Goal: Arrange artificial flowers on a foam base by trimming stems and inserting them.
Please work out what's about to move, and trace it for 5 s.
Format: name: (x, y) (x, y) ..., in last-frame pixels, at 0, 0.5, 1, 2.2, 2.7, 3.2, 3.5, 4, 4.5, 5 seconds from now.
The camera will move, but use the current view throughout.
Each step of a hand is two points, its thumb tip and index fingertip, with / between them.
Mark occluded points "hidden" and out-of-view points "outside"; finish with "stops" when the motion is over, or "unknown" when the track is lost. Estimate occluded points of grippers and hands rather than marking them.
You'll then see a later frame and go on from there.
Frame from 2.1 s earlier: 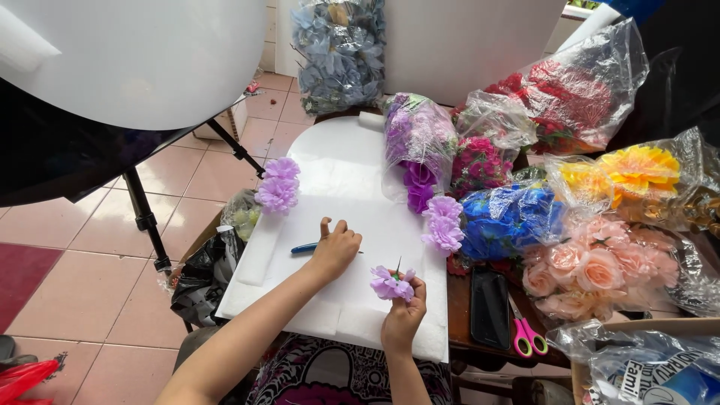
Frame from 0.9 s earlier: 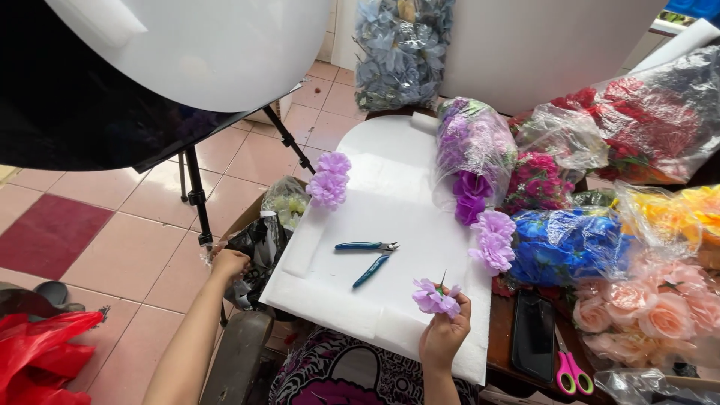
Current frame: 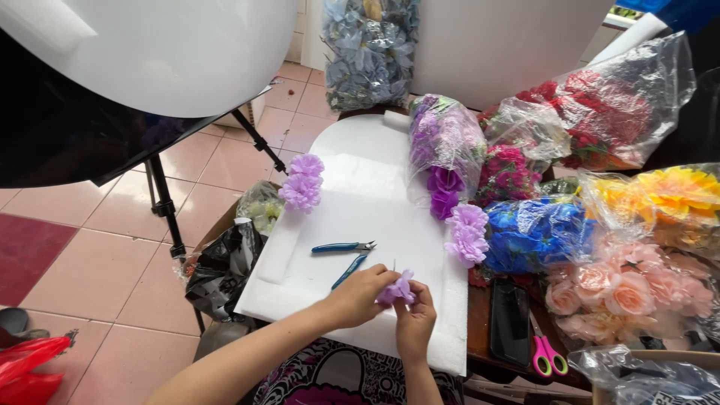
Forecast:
lilac carnation flower: (396, 289) (298, 209) stops
plastic bag of purple flowers: (447, 146) (447, 146) (447, 146) (450, 143) (452, 145) (447, 127) (452, 139) (462, 143) (465, 144) (454, 132)
left hand: (388, 306)/(397, 282) (294, 207)/(298, 219) (294, 213)/(292, 224) (366, 254)/(367, 249) (367, 254)/(368, 249) (367, 255)/(369, 250) (368, 256)/(370, 251) (368, 257)/(371, 252) stops
right hand: (392, 294)/(399, 282) (392, 292)/(392, 283) (391, 293)/(391, 283) (447, 194)/(444, 170) (459, 168)/(486, 143) (450, 132)/(455, 112) (446, 161)/(437, 136) (458, 163)/(465, 138) (452, 174)/(459, 145) (442, 161)/(451, 120)

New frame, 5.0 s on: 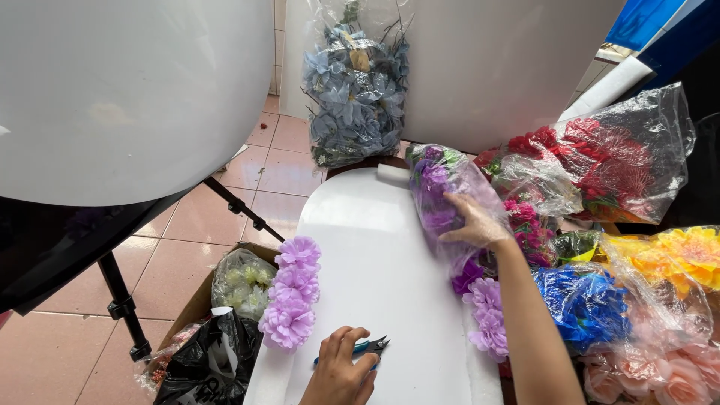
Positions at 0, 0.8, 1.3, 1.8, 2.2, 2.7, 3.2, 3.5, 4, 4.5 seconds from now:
plastic bag of purple flowers: (456, 205) (439, 199) (484, 141) (472, 150) (452, 239) (439, 248) (548, 153) (602, 259) (681, 314) (677, 376)
right hand: (443, 235)/(449, 187) (434, 267)/(426, 253) (544, 109)/(544, 110) (524, 117)/(521, 122) (460, 301)/(495, 252) (433, 318)/(430, 317) (663, 128)/(656, 148) (669, 148)/(666, 167) (629, 192)/(626, 205) (577, 195)/(576, 203)

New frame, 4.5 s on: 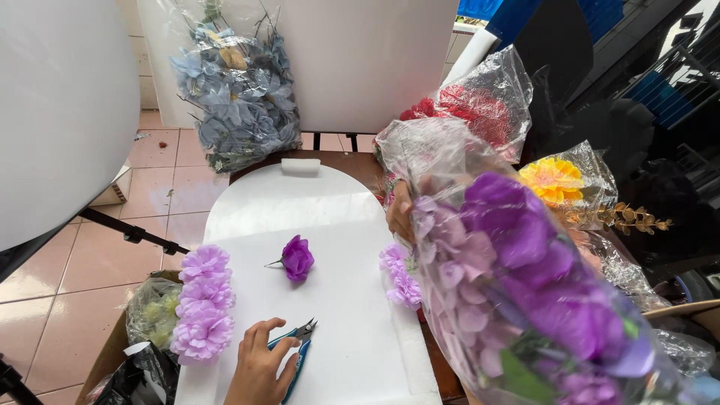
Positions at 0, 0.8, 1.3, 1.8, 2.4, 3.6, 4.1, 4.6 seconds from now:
plastic bag of purple flowers: (529, 276) (386, 159) (393, 115) (391, 134) (398, 144) (407, 148) stops
deep purple rose: (297, 259) (297, 259) (297, 259) (297, 259) (297, 259) (297, 259) (296, 261) (307, 244)
left hand: (295, 359)/(298, 349) (294, 359)/(296, 347) (293, 358)/(296, 348) (296, 357)/(298, 350) (296, 356)/(297, 351) (291, 343)/(292, 336) (285, 335)/(285, 332) (306, 367)/(287, 338)
right hand: (439, 147)/(439, 155) (430, 139)/(428, 141) (429, 117)/(423, 124) (435, 130)/(437, 124) (399, 172)/(398, 172) (327, 271)/(326, 269) (292, 263)/(280, 253) (293, 253)/(290, 241)

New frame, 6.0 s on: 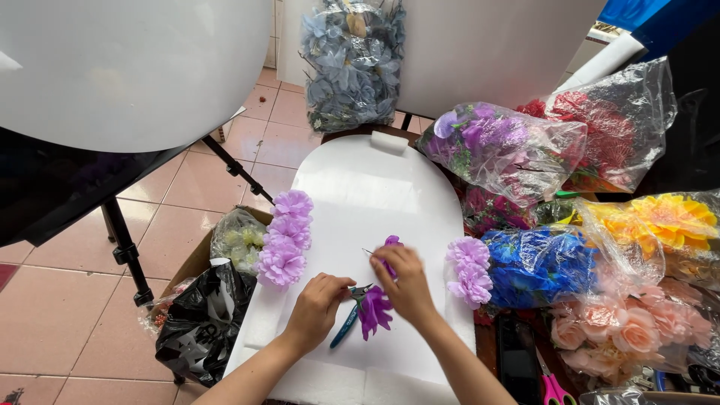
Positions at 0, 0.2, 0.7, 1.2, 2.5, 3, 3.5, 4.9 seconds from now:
deep purple rose: (375, 309) (371, 306) (359, 320) (343, 324) (335, 313) (336, 313) (340, 313) (380, 334)
deep purple rose: (390, 254) (380, 254) (377, 289) (373, 305) (367, 312) (366, 312) (385, 284) (391, 268)
left hand: (347, 293)/(354, 284) (341, 286)/(347, 273) (343, 285)/(336, 257) (355, 304)/(351, 280) (349, 311)/(340, 295) (348, 307)/(345, 285) (349, 306)/(349, 269) (340, 326)/(325, 318)
right hand: (372, 265)/(370, 259) (379, 260)/(376, 245) (366, 285)/(362, 277) (366, 301)/(363, 298) (362, 289)/(360, 288) (367, 283)/(357, 287) (390, 272)/(393, 262) (402, 271)/(397, 257)

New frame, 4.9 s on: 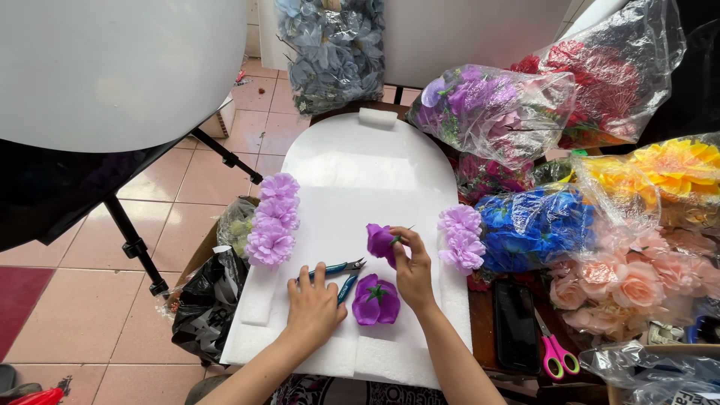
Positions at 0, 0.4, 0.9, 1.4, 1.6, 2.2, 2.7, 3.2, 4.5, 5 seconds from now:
blue-handled wire cutters: (341, 277) (321, 249) (353, 269) (354, 268) (354, 269) (354, 273) (347, 273) (346, 275) (350, 280) (351, 279)
deep purple rose: (382, 242) (376, 253) (379, 269) (379, 267) (378, 268) (374, 270) (368, 274) (369, 275) stops
left hand: (341, 303)/(327, 297) (320, 262)/(327, 254) (354, 300)/(344, 256) (356, 299)/(348, 258) (356, 298)/(349, 258) (351, 297)/(347, 260) (346, 292)/(357, 268) (345, 293)/(359, 274) (348, 312)/(348, 265) (353, 303)/(352, 264)
right hand: (394, 244)/(388, 231) (384, 248)/(390, 241) (372, 266)/(374, 248) stops

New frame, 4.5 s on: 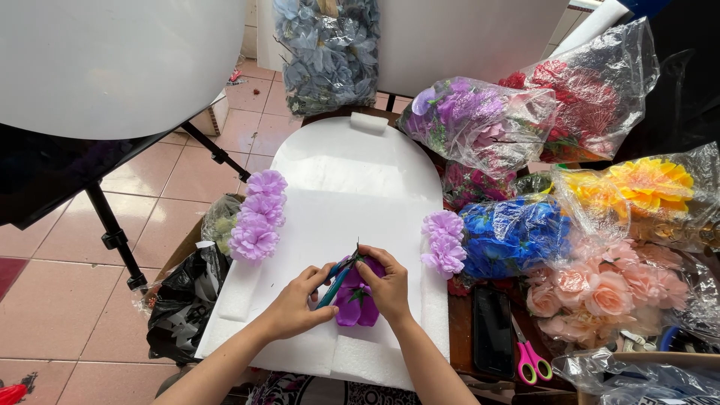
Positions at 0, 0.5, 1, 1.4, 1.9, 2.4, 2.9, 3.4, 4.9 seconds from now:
blue-handled wire cutters: (336, 279) (337, 278) (334, 278) (305, 251) (188, 246) (184, 313) (192, 243) (323, 273) (321, 265)
deep purple rose: (360, 273) (360, 274) (355, 276) (354, 276) (359, 274) (357, 279) (358, 264) (468, 253) (452, 287)
left hand: (334, 311)/(335, 264) (338, 302)/(339, 264) (332, 295)/(345, 281) (315, 268)/(311, 245) (201, 267)/(196, 237) (187, 333)/(174, 299) (221, 271)/(184, 226) (327, 299)/(317, 255) (324, 293)/(314, 249)
right hand: (357, 266)/(358, 247) (359, 264)/(359, 246) (360, 263)/(360, 245) (364, 264)/(360, 248) (367, 264)/(363, 246) (369, 265)/(360, 251) (369, 261)/(365, 243) (473, 250)/(465, 240) (364, 333)/(349, 312)

